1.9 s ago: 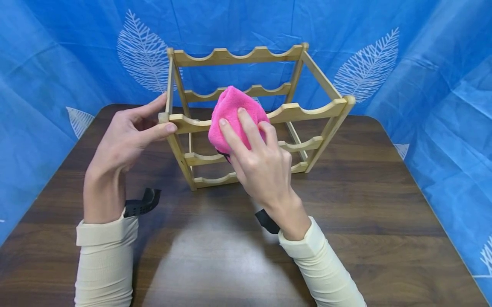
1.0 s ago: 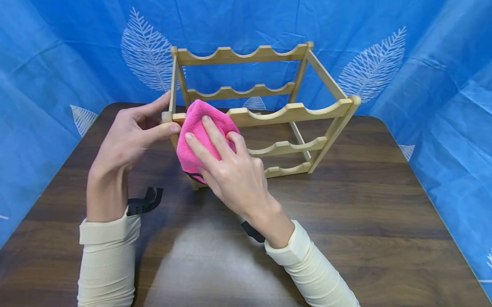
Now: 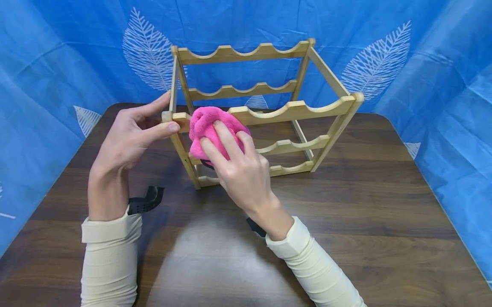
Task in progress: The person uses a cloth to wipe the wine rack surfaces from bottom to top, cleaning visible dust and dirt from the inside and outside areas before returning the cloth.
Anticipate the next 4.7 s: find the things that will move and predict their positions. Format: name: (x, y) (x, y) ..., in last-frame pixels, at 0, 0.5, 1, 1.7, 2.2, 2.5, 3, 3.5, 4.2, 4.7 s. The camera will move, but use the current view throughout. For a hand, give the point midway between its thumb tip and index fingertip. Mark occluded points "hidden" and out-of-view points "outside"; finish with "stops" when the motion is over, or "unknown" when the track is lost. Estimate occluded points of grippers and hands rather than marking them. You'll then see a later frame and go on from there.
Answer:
pink cloth with black trim: (213, 132) (219, 132) (231, 128) (264, 125) (270, 127) (279, 127) (290, 127) (315, 124) (329, 122) (327, 121)
right hand: (206, 146) (219, 142) (235, 136) (267, 127) (272, 131) (283, 129) (299, 129) (326, 122) (342, 117) (342, 106)

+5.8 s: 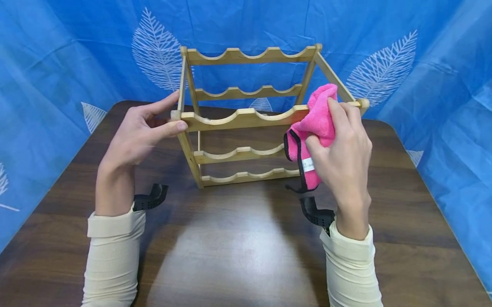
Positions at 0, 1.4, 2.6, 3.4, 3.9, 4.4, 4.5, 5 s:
pink cloth with black trim: (314, 130) (263, 128) (208, 145) (201, 159) (206, 159) (212, 157) (212, 157) (222, 151)
right hand: (322, 114) (264, 125) (206, 154) (202, 166) (208, 165) (213, 161) (213, 161) (223, 157)

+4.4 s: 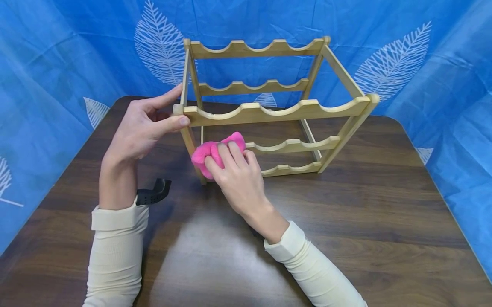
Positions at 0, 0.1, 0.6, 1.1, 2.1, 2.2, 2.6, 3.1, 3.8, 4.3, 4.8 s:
pink cloth with black trim: (215, 153) (215, 153) (226, 147) (238, 145) (251, 147) (252, 148) (259, 145) (260, 144) (278, 144) (285, 144) (295, 146)
right hand: (216, 158) (217, 157) (227, 153) (243, 152) (261, 150) (261, 150) (268, 147) (272, 146) (287, 144) (297, 140) (305, 140)

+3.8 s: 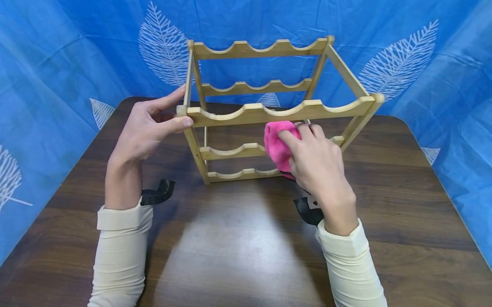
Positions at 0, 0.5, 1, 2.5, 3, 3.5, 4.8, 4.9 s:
pink cloth with black trim: (281, 145) (288, 145) (298, 147) (309, 150) (304, 150) (292, 152) (274, 146) (266, 149)
right hand: (290, 144) (300, 141) (308, 141) (319, 139) (314, 143) (303, 145) (277, 144) (270, 147)

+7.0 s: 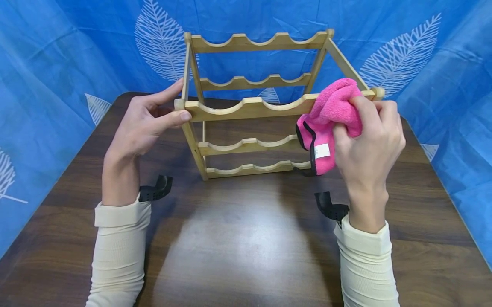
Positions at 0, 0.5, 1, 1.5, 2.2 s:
pink cloth with black trim: (329, 120) (366, 114) (361, 121) (347, 137) hidden
right hand: (350, 102) (396, 99) (385, 106) (373, 125) unknown

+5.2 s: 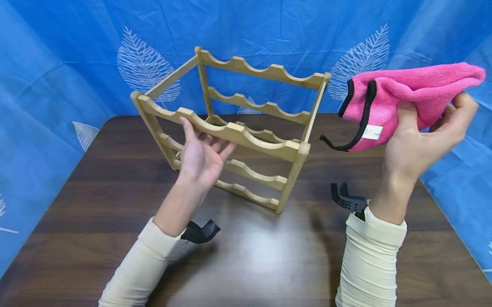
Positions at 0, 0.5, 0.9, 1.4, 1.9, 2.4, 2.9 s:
pink cloth with black trim: (399, 101) (393, 101) (379, 112) (361, 113) (327, 116) (316, 122) (312, 124)
wooden wine rack: (234, 124) (247, 127) (254, 125) (250, 125) (246, 126) stops
left hand: (196, 114) (199, 100) (203, 94) (200, 92) (189, 101) (232, 154) (228, 156)

